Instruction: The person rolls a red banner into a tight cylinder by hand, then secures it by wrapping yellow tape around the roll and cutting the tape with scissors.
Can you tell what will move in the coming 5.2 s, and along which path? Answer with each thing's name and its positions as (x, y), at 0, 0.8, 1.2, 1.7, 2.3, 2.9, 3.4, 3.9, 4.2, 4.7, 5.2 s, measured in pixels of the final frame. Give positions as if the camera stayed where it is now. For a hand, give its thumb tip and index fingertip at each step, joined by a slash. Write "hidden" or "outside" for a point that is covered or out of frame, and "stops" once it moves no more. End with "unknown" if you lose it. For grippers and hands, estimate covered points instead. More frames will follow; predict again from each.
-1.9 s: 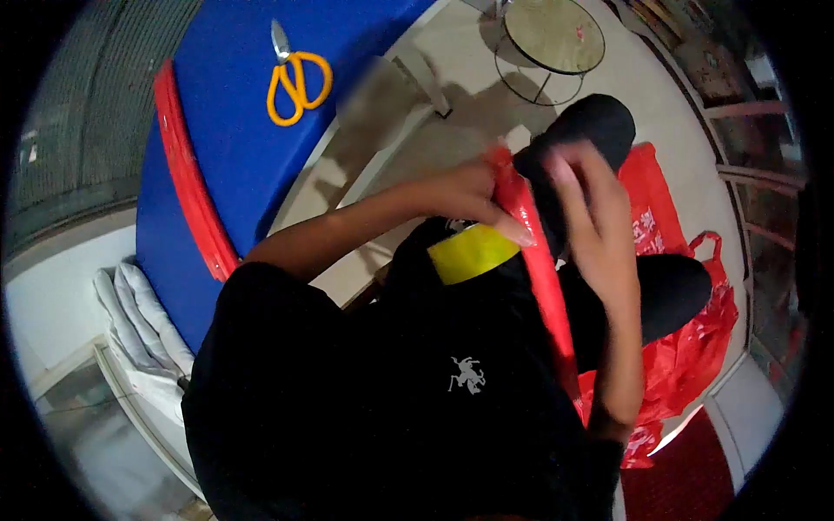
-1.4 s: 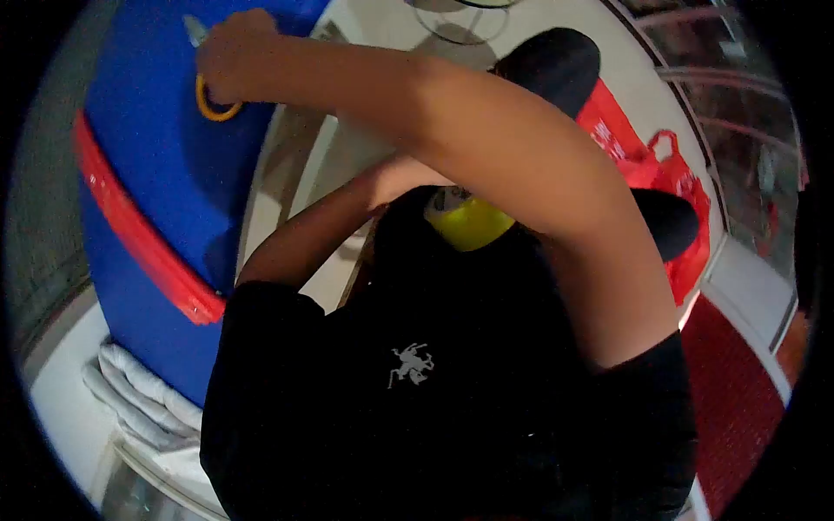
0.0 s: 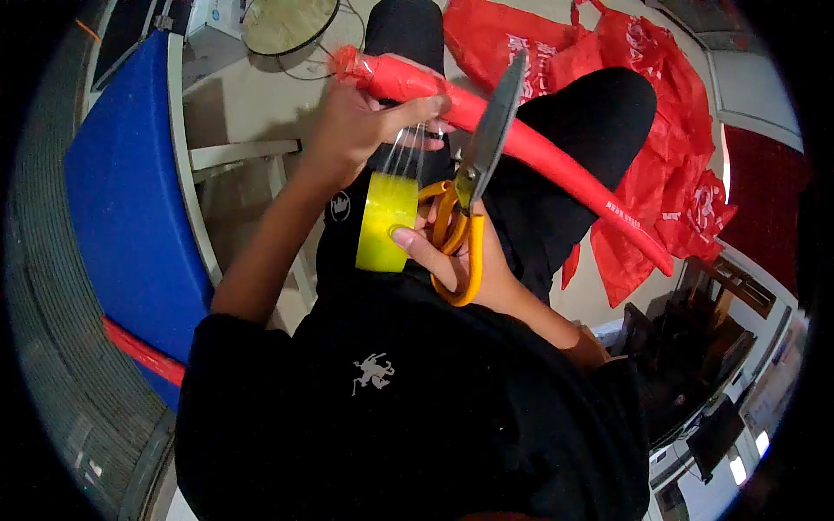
rolled red banner: (528, 146) (506, 142) (502, 139) (505, 137) (512, 139) (512, 140) (513, 143) (440, 99) (397, 78) (515, 141) (483, 112)
yellow tape roll: (387, 223) (390, 218) (394, 216) (396, 216) (403, 216) (403, 218) (403, 219) (410, 242) (391, 233) (405, 204) (419, 205)
orange-handled scissors: (467, 195) (553, 240) (545, 214) (542, 211) (531, 204) (535, 212) (562, 229) (303, 130) (99, 239) (139, 210) (139, 210)
left hand: (438, 105)/(434, 87) (430, 111)/(424, 90) (442, 110)/(435, 94) (441, 105)/(443, 101) (459, 116)/(456, 102) (453, 110)/(458, 103) (456, 113)/(458, 102) (420, 135)/(440, 127) (394, 145)/(415, 134) (480, 107)/(485, 101) (466, 87)/(477, 88)
right hand: (399, 244)/(424, 182) (549, 282)/(566, 220) (545, 260)/(565, 210) (553, 240)/(564, 204) (525, 270)/(545, 194) (544, 249)/(556, 194) (566, 297)/(570, 209) (318, 167)/(315, 89) (103, 255)/(100, 248) (490, 99)/(494, 51) (460, 123)/(481, 91)

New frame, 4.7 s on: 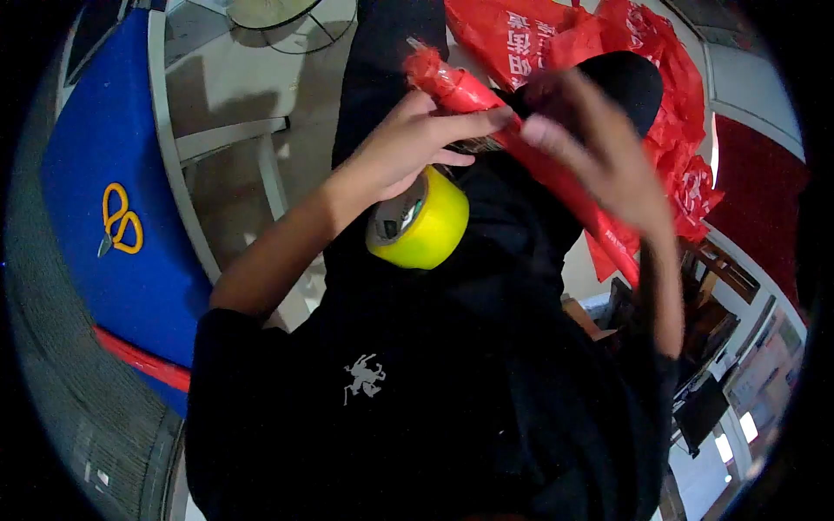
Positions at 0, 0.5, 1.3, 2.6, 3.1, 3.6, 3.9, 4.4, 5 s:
rolled red banner: (537, 156) (504, 121) (478, 98) (525, 139) (531, 170) (525, 173) (518, 165) (473, 117) (422, 65)
yellow tape roll: (418, 219) (431, 223) (420, 220) (430, 216) (414, 226) (404, 234) (420, 203) (477, 184) (514, 121)
left hand: (506, 121)/(503, 106) (494, 99)/(495, 90) (431, 54)/(464, 69) (443, 50)/(476, 77) (431, 70)/(448, 98) (403, 66)/(432, 106) (403, 59)/(429, 83) outside (396, 23)/(411, 36)
right hand: (523, 119)/(527, 60) (478, 131)/(502, 96) (467, 108)/(467, 68) (468, 183)/(464, 153) (471, 214)/(476, 190) (466, 229)/(473, 202) (479, 216)/(481, 190) (505, 201)/(501, 197) (515, 48)/(501, 30)

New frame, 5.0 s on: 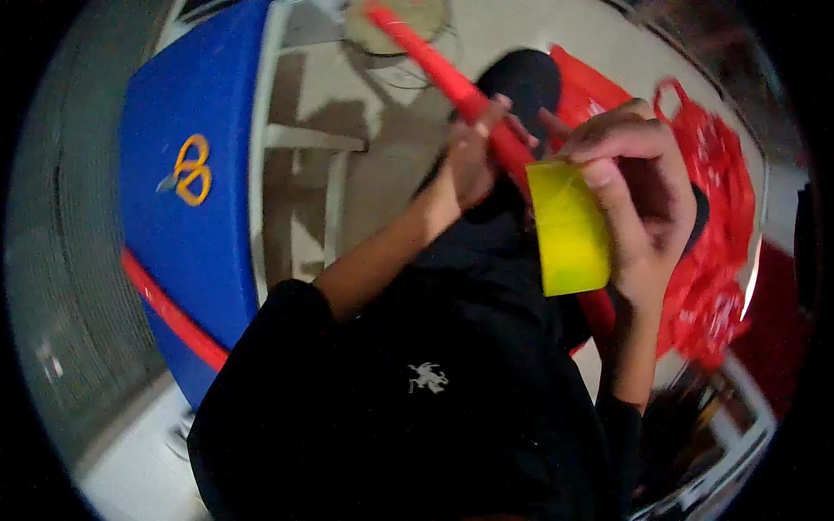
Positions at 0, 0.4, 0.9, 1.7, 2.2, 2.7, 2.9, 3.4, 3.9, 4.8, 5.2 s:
rolled red banner: (508, 146) (481, 148) (464, 170) (464, 173) (419, 126) (522, 125) (523, 86) (526, 87) (565, 103) (578, 113) (572, 117)
yellow tape roll: (569, 228) (155, 107) (153, 139) stops
left hand: (497, 100)/(506, 116) (460, 98)/(462, 85) (408, 96)/(434, 75) (406, 95)/(435, 86) (336, 30)/(365, 38) outside outside/(483, 3) outside outside/(495, 7) outside outside
right hand: (589, 170)/(582, 151) (126, 99)/(113, 101) (164, 180)/(154, 181) (168, 186)/(142, 189) (476, 234)/(487, 194) (530, 282)/(531, 259) (585, 239)/(603, 224) (542, 275)/(550, 288) (612, 214)/(631, 206) (603, 225)/(625, 214) (621, 240)/(631, 232)

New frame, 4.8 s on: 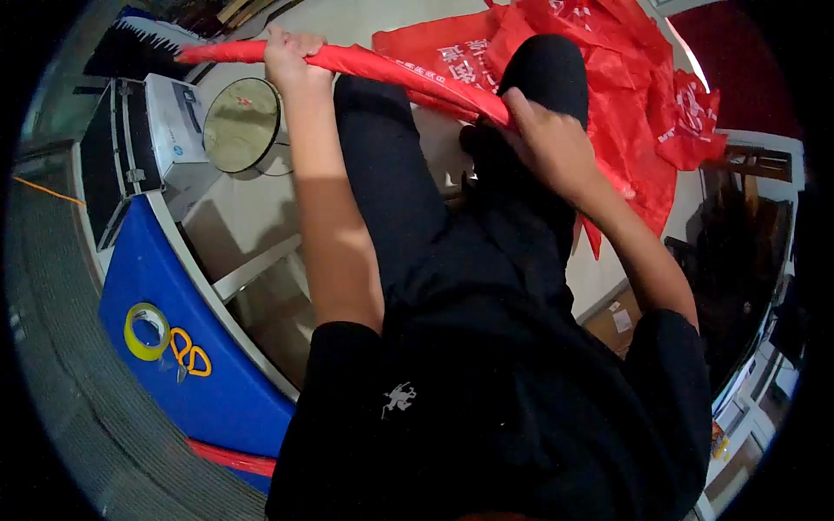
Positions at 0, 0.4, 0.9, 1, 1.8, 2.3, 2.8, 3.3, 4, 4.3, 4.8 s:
rolled red banner: (404, 74) (404, 81) (360, 42) (355, 46) (314, 22) (328, 37) (329, 25) (391, 71) outside outside outside
left hand: (264, 19)/(277, 40) (235, 33)/(252, 50) (377, 11)/(395, 61) (359, 6)/(364, 56) (337, 12)/(329, 69) (373, 12)/(374, 55) (360, 0)/(367, 50) (398, 88)/(411, 140) outside outside outside
right hand: (501, 136)/(511, 112) (530, 133)/(532, 119) (476, 129)/(490, 105) (474, 150)/(483, 127) (469, 204)/(424, 197) (470, 143)/(480, 117) (443, 137)/(455, 136) (444, 291)/(479, 279) (511, 172)/(516, 158) (473, 259)/(503, 261) (506, 298)/(525, 277)

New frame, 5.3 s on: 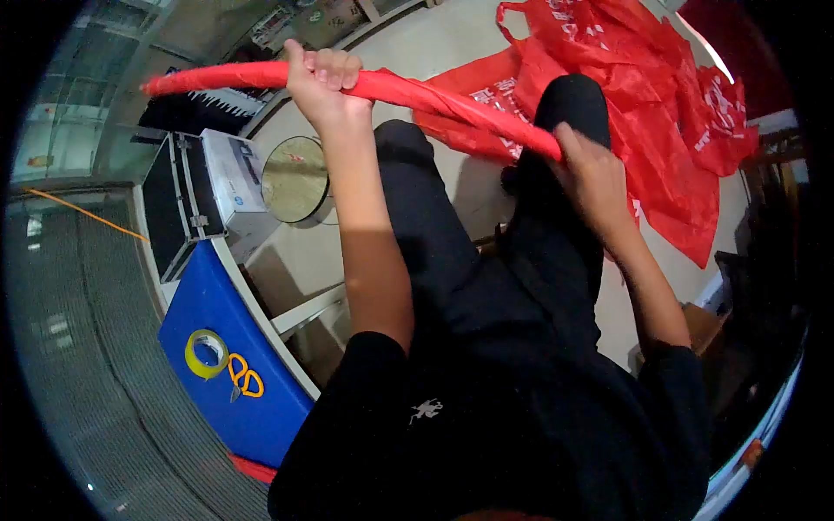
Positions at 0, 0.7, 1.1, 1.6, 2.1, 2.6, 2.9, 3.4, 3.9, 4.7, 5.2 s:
rolled red banner: (384, 86) (357, 143) (383, 90) (331, 142) (268, 159) (262, 205) (283, 210) (311, 212) (314, 214) (263, 248) (250, 255)
left hand: (279, 43)/(306, 66) (198, 68)/(251, 103) (290, 37)/(290, 69) (220, 91)/(255, 125) (211, 145)/(242, 178) (223, 190)/(252, 214) (238, 188)/(259, 221) (247, 191)/(275, 217) (190, 201)/(216, 187) (181, 236)/(210, 250) (98, 243)/(112, 206)
right hand: (550, 165)/(556, 141) (500, 296)/(534, 295) (553, 192)/(564, 174) (496, 285)/(520, 288) (496, 293)/(501, 243) (361, 182)/(355, 229) (344, 260)/(355, 245) (357, 238)/(360, 202) (364, 233)/(366, 197) (307, 237)/(308, 270) (302, 296)/(301, 271)

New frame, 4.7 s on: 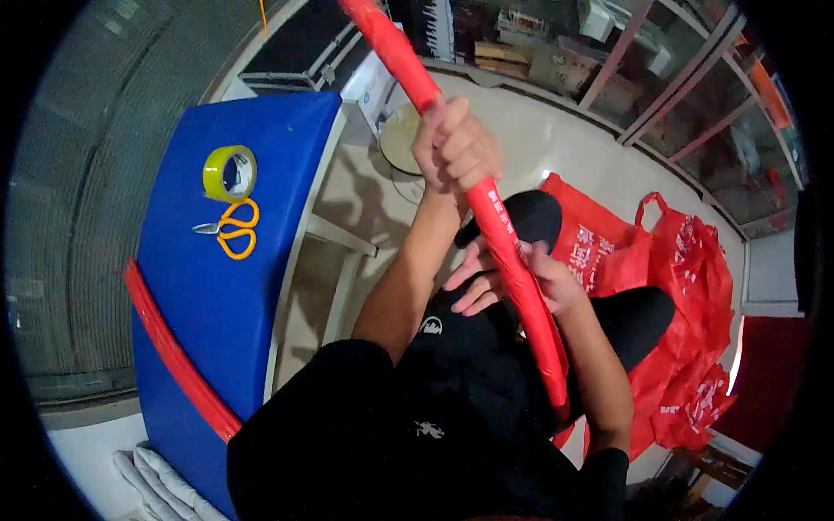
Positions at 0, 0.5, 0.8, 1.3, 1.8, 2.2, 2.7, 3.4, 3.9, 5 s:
rolled red banner: (485, 202) (474, 193) (477, 209) (520, 198) (546, 215) (515, 258) (539, 276) (516, 281) (517, 281) (488, 245)
left hand: (424, 92)/(433, 138) outside outside outside/(410, 9) outside (454, 55)/(450, 59) (503, 84)/(502, 108) (482, 126)/(480, 143) (506, 157)/(501, 164) (273, 174)/(273, 148)
right hand: (536, 244)/(470, 247) (481, 273)/(474, 245) (547, 166)/(447, 188) (476, 149)/(492, 138) (508, 202)/(505, 193) (495, 216)/(511, 211) (516, 223)/(511, 224) (510, 263)/(521, 243) (512, 247)/(523, 238) (486, 264)/(495, 226)

